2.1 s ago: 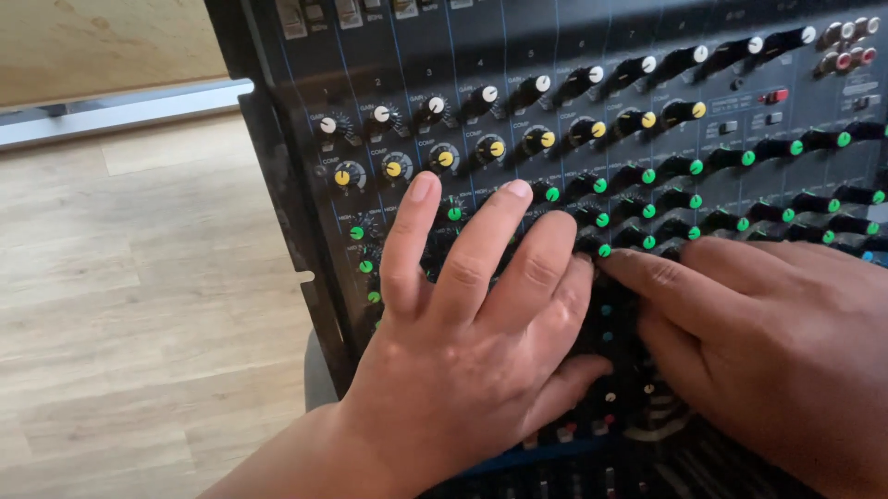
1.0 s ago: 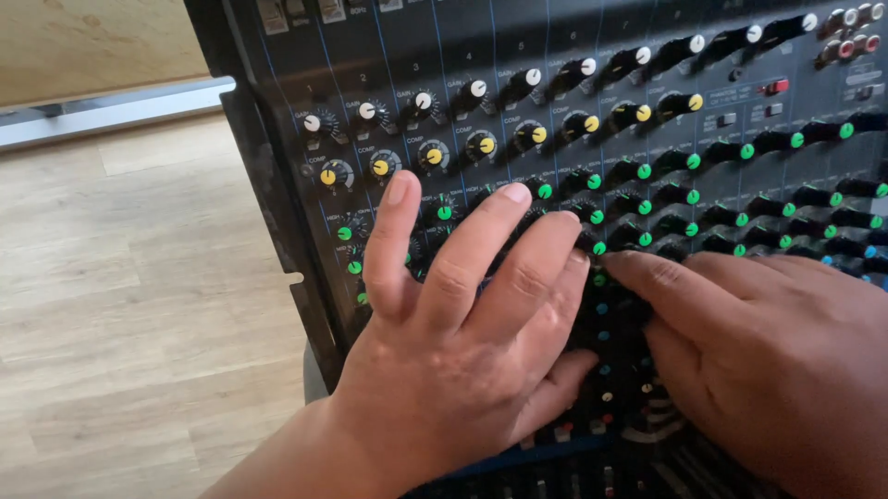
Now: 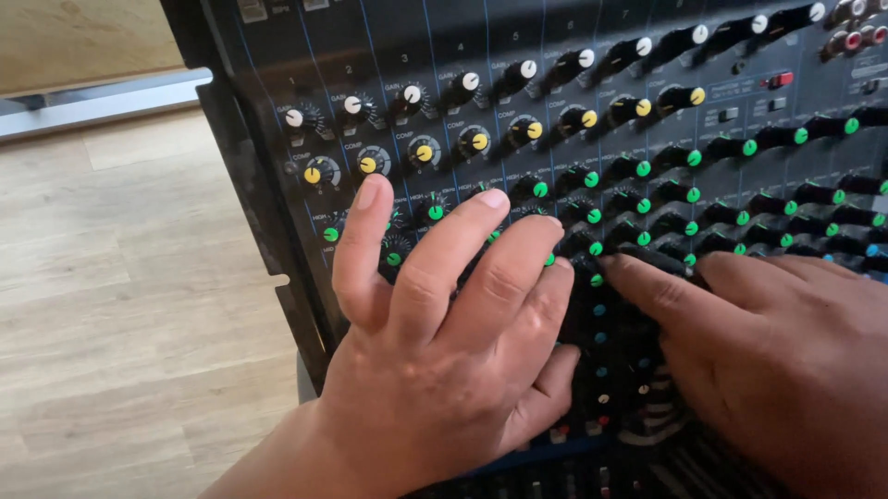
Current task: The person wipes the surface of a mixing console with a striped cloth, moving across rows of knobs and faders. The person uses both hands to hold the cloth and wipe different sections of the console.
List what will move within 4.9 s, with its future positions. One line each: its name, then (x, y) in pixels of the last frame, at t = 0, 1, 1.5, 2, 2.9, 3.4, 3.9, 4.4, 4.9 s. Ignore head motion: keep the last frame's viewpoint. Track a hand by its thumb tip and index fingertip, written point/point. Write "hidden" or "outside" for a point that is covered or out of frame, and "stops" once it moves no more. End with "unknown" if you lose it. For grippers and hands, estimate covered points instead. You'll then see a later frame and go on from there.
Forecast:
dark striped cloth: (666, 423) (669, 425) (666, 413) (670, 412) (657, 412) (658, 423) (675, 425) (712, 383) (734, 371)
left hand: (563, 328)/(551, 275) (583, 330)/(561, 233) (585, 336)/(597, 254) (592, 352)/(572, 237) (567, 342)/(560, 250) (570, 340)/(549, 256) (572, 341)/(551, 250) (582, 343)/(555, 258) (562, 323)/(546, 278)
right hand: (664, 310)/(612, 259) (651, 246)/(622, 222) (621, 246)/(609, 233) (644, 240)/(591, 240) (677, 273)/(613, 228) (668, 295)/(620, 230) (677, 268)/(616, 234) (761, 267)/(695, 289) (752, 275)/(744, 142)

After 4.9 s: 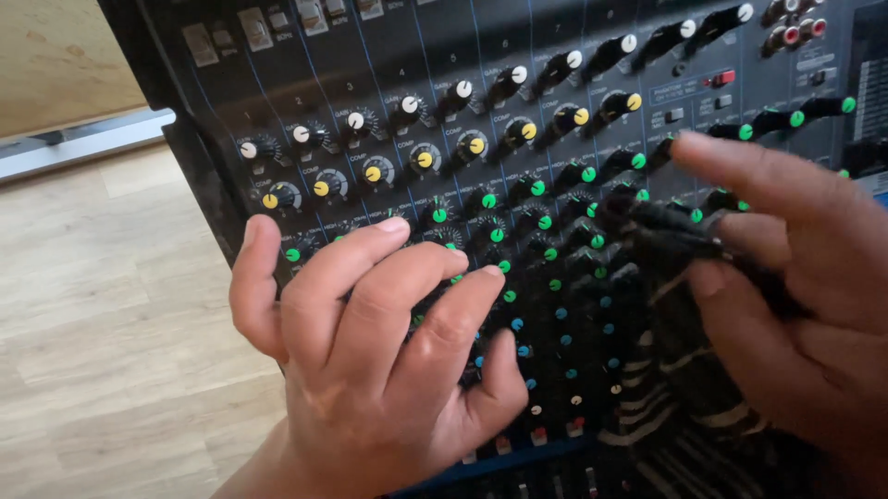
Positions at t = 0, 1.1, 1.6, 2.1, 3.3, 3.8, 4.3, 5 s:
dark striped cloth: (687, 367) (624, 432) (623, 450) (620, 463) hidden (708, 473) (727, 446) (707, 450)
left hand: (499, 329)/(487, 285) (509, 329)/(503, 318) (519, 329)/(504, 305) (517, 336)/(503, 314) (529, 301)/(529, 280) (526, 378)/(527, 340) (526, 376)/(519, 339) (520, 361)/(511, 327)
right hand: (701, 271)/(683, 140) (587, 326)/(564, 311) (626, 329)/(564, 299) (611, 301)/(564, 285) unknown

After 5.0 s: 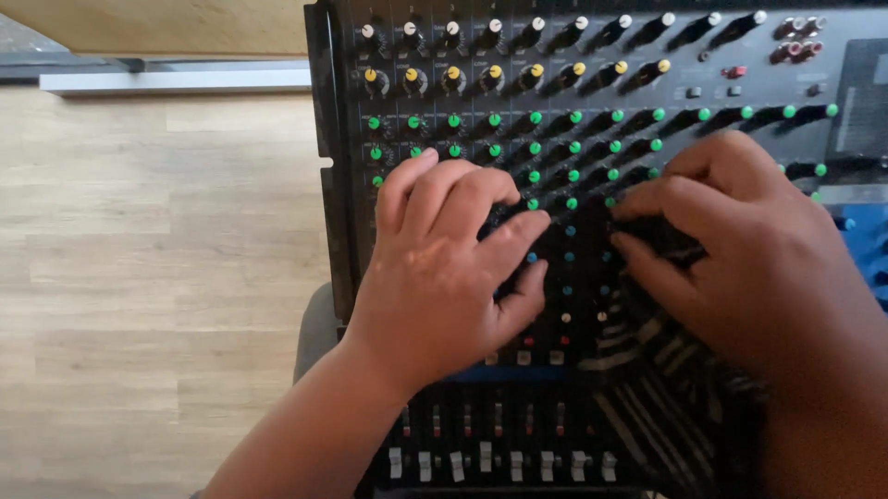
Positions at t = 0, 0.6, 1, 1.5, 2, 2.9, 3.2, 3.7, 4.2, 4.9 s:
dark striped cloth: (673, 374) (643, 355) (639, 382) (641, 392) (628, 406) (616, 403) (619, 406) (619, 405) (673, 343) (657, 347)
left hand: (537, 256)/(537, 222) (527, 230)/(520, 218) (535, 240)/(544, 232) (543, 247)/(537, 238) (542, 249)/(536, 239) (545, 269)/(535, 252) (546, 270)/(538, 250) (551, 271)/(544, 249) (467, 245)/(513, 235) (453, 232)/(501, 228)
right hand: (627, 243)/(624, 210) (588, 253)/(595, 241) (585, 257)/(590, 248) (608, 269)/(565, 245) (601, 282)/(581, 254) (617, 283)/(583, 245) (628, 290)/(593, 250) (592, 271)/(592, 260) (687, 228)/(682, 208) (642, 246)/(633, 233)

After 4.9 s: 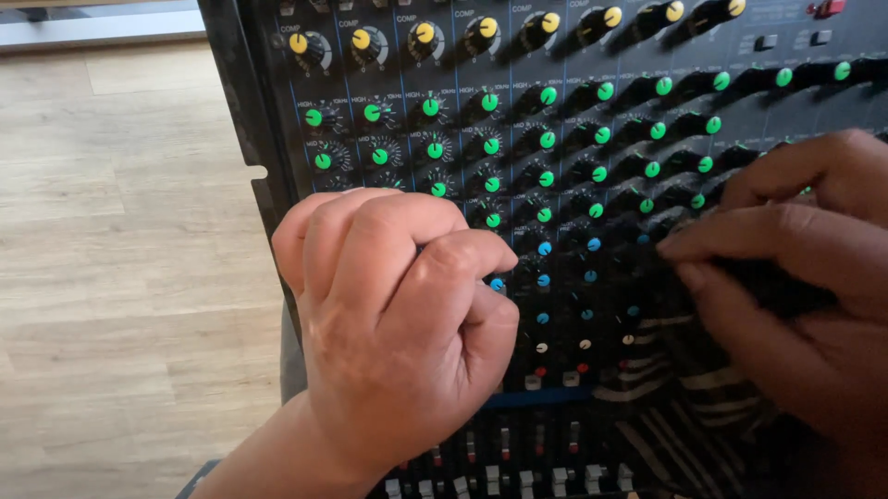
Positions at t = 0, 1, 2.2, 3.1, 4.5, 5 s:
dark striped cloth: (701, 388) (668, 437) (692, 425) (651, 442) hidden outside
left hand: (434, 264)/(500, 259) (444, 276)/(510, 258) (504, 280)/(523, 274) (544, 308)/(562, 312) unknown
right hand: (679, 253)/(668, 237) (596, 267)/(605, 276) (628, 312)/(628, 295) (619, 307)/(615, 304) unknown

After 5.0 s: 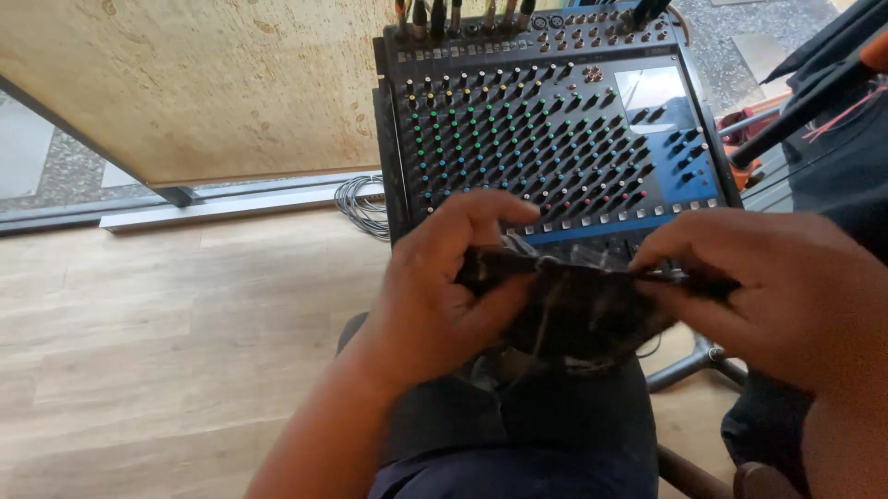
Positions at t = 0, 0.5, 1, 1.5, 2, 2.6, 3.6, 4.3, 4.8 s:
dark striped cloth: (569, 308) (649, 291) (569, 331) (580, 355) (560, 360) (548, 328) (565, 227) (550, 216) (553, 220)
left hand: (522, 274)/(504, 244) (611, 355)/(598, 331) (555, 284)/(555, 290) (577, 299)/(592, 280) (576, 282)/(585, 267) (537, 275)/(543, 276) (497, 178)/(505, 174) (516, 181)/(516, 175) (511, 198)/(520, 177)
right hand: (649, 292)/(641, 265) (667, 240)/(636, 220) (622, 297)/(607, 284) (592, 273)/(575, 286) (573, 287)/(552, 248) (559, 300)/(549, 291) (530, 185)/(537, 189) (544, 188)/(543, 186) (552, 191)/(536, 193)

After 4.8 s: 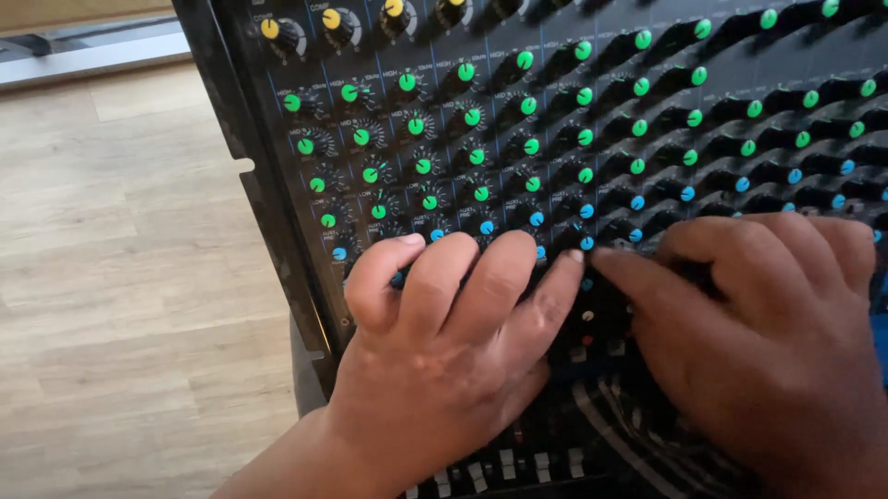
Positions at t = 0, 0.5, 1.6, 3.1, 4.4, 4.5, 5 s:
dark striped cloth: (638, 423) (624, 431) (617, 427) (629, 442) (635, 453) (633, 450) (633, 439)
left hand: (538, 313)/(570, 260) (527, 309)/(555, 258) (541, 300)/(557, 258) (389, 350)/(432, 331) (574, 334)/(585, 302) (561, 347)/(563, 322) (554, 342)/(537, 313)
right hand: (642, 261)/(601, 263) (643, 289)/(597, 254) (661, 276)/(609, 226) (641, 313)/(608, 287) (611, 277)/(608, 275) (602, 296)/(605, 289) (622, 322)/(575, 286)

